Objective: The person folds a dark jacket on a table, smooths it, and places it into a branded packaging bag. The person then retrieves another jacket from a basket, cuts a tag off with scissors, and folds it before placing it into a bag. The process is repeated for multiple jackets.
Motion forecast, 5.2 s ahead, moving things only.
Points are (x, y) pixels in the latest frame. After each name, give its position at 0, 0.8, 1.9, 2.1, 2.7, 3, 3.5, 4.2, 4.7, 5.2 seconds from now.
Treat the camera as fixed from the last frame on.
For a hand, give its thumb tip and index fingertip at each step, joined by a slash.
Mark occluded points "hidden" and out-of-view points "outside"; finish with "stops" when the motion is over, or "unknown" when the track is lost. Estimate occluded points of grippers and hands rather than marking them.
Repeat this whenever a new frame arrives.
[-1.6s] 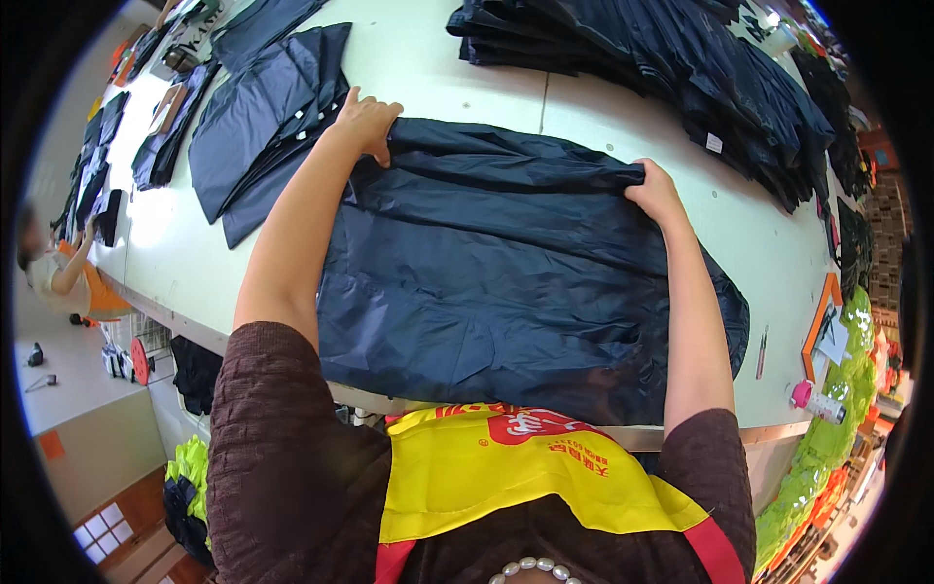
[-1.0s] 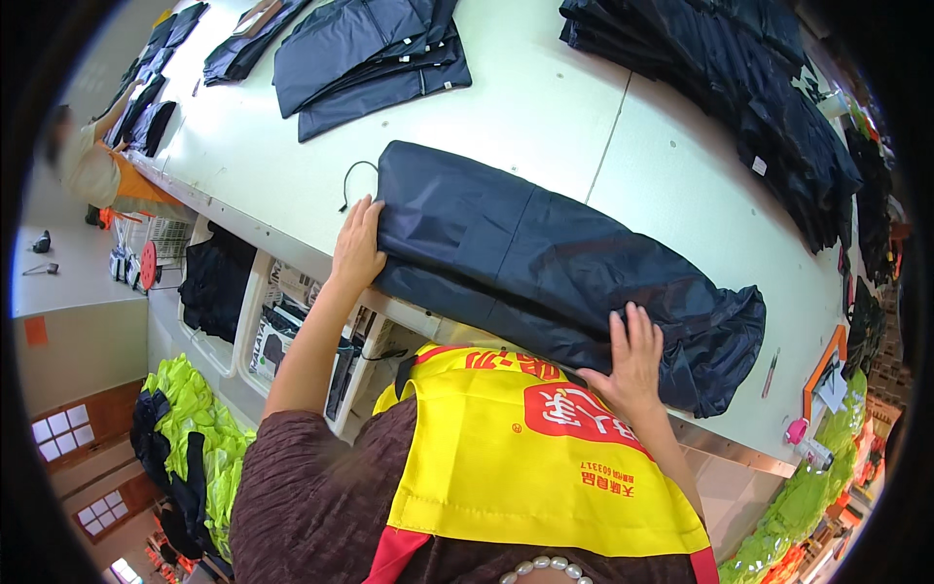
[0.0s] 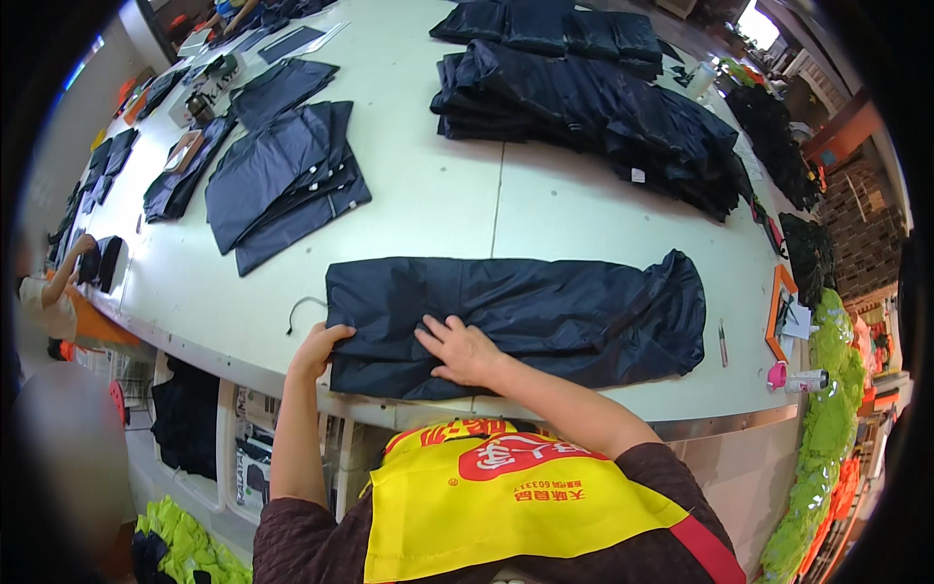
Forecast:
dark navy jacket: (518, 324) (574, 319) (639, 334) (641, 328) (619, 332) (616, 322) (535, 306) (477, 352) (498, 355) (502, 346)
folded dark navy trousers: hidden hidden (506, 319) (512, 315) (534, 319) (508, 319) hidden hidden hidden hidden
left hand: (355, 329)/(354, 325) (498, 323)/(472, 318) (524, 375)/(514, 341) (530, 420)/(524, 380) (534, 348)/(537, 306) (532, 346)/(535, 306) (511, 380)/(518, 353) (531, 365)/(524, 312) (475, 409)/(481, 369) (467, 390)/(480, 368)
right hand: (439, 372)/(422, 331) (661, 144)/(646, 162) (572, 318)/(570, 307) (580, 317)/(575, 307) (699, 319)/(698, 321) (672, 285)/(664, 270) (442, 336)/(444, 309) (549, 368)/(540, 361) (515, 326)/(531, 271) (515, 328)/(532, 306)

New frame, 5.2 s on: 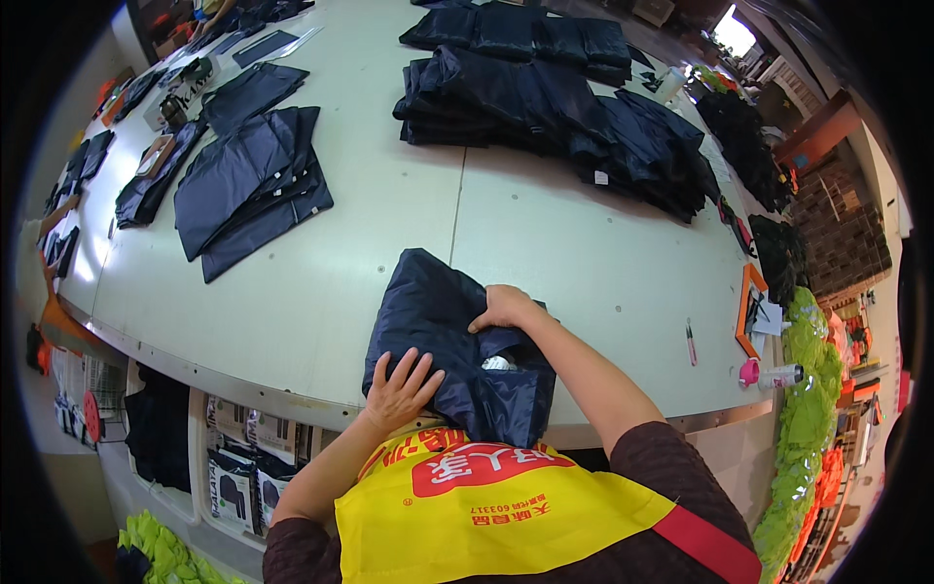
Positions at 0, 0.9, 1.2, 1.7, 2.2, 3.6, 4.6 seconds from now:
dark navy jacket: (460, 350) (496, 340) (595, 336) (597, 331) (579, 342) (507, 351) (512, 336)
dark branded packaging bag: hidden (223, 177) (226, 177) (333, 254) (417, 298) (443, 250) (540, 271)
left hand: (426, 396)/(438, 373) (408, 270)/(416, 265) (265, 183)/(261, 183) (388, 324)/(391, 320) (436, 340)/(432, 329) (470, 369)/(426, 319) (450, 398)/(447, 396)
right hand: (473, 332)/(491, 310) (509, 371)/(524, 333) (590, 336)/(598, 316) (608, 317)/(605, 321) (585, 326)/(583, 329) (492, 314)/(506, 291) (536, 279)/(524, 266)

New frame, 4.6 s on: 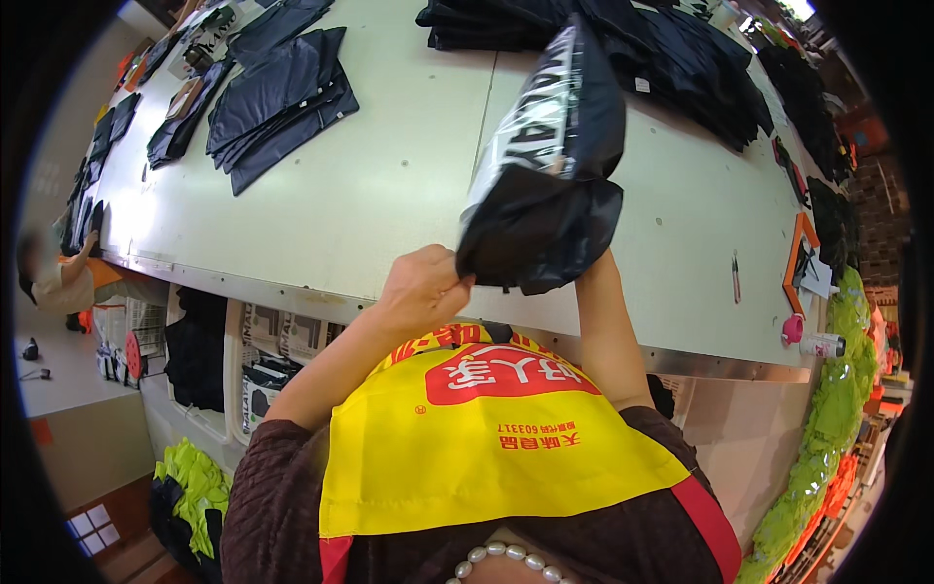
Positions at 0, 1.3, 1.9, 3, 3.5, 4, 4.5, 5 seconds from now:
dark navy jacket: (540, 234) (522, 232) (497, 242) (511, 247) (505, 277) (516, 265) (518, 265) (504, 266)
dark branded packaging bag: (552, 139) (542, 170) (485, 156) (476, 138) (474, 147) (469, 135) (477, 138) (499, 169)
left hand: (460, 286)/(458, 284) (495, 267)/(498, 257) (496, 288)/(490, 293) (483, 207)/(486, 194) (524, 204)/(513, 207) (519, 203)/(512, 199) (510, 222)/(512, 207) (451, 228)/(476, 182)
right hand: (567, 174)/(556, 163) (525, 266)/(500, 209) (499, 228)/(473, 208) (500, 223)/(499, 220) (472, 217)/(471, 199) (485, 161)/(486, 136) (483, 182)/(482, 148) (512, 243)/(536, 240)

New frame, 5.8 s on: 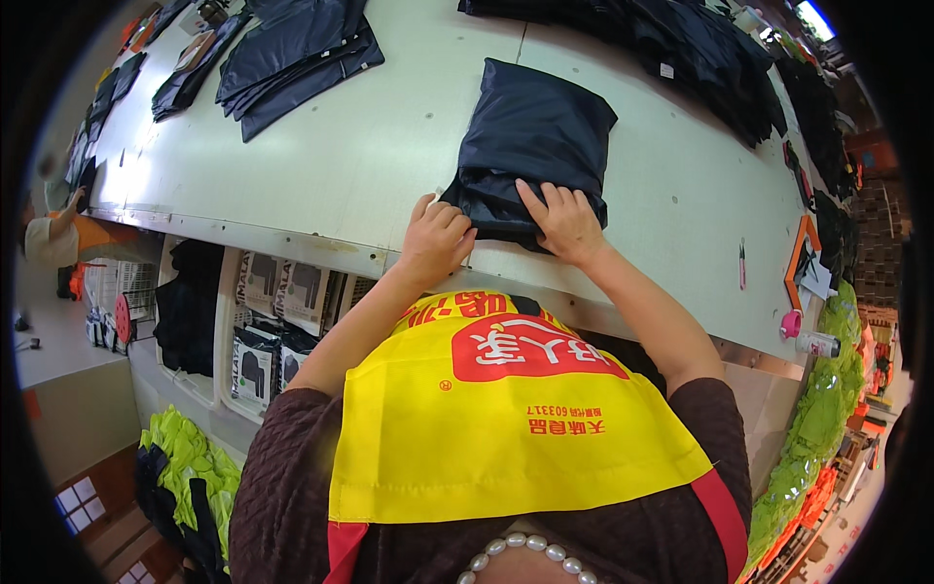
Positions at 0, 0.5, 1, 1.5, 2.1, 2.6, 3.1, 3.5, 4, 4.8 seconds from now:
dark navy jacket: (508, 212) (506, 168) (511, 171) (496, 158) (479, 144) hidden hidden hidden hidden hidden
dark branded packaging bag: (536, 146) (539, 142) (547, 138) (530, 140) (529, 141) (518, 157) (533, 154) (521, 161) (512, 166) (505, 165)
left hand: (470, 230)/(466, 226) (482, 216)/(489, 202) (490, 214)/(488, 211) (485, 221)/(482, 211) (530, 236)/(533, 225) (548, 244)/(540, 235) (523, 217)/(526, 208) (541, 225)/(534, 218) (553, 219)/(544, 213) (439, 172)/(420, 173)
right hand: (547, 229)/(523, 180) (551, 192)/(530, 139) (548, 196)/(524, 138) (515, 208)/(508, 203) (497, 168)/(488, 141) (532, 227)/(527, 207) (528, 202)/(531, 204) (563, 227)/(579, 204) (570, 231)/(576, 242) (543, 217)/(547, 224)

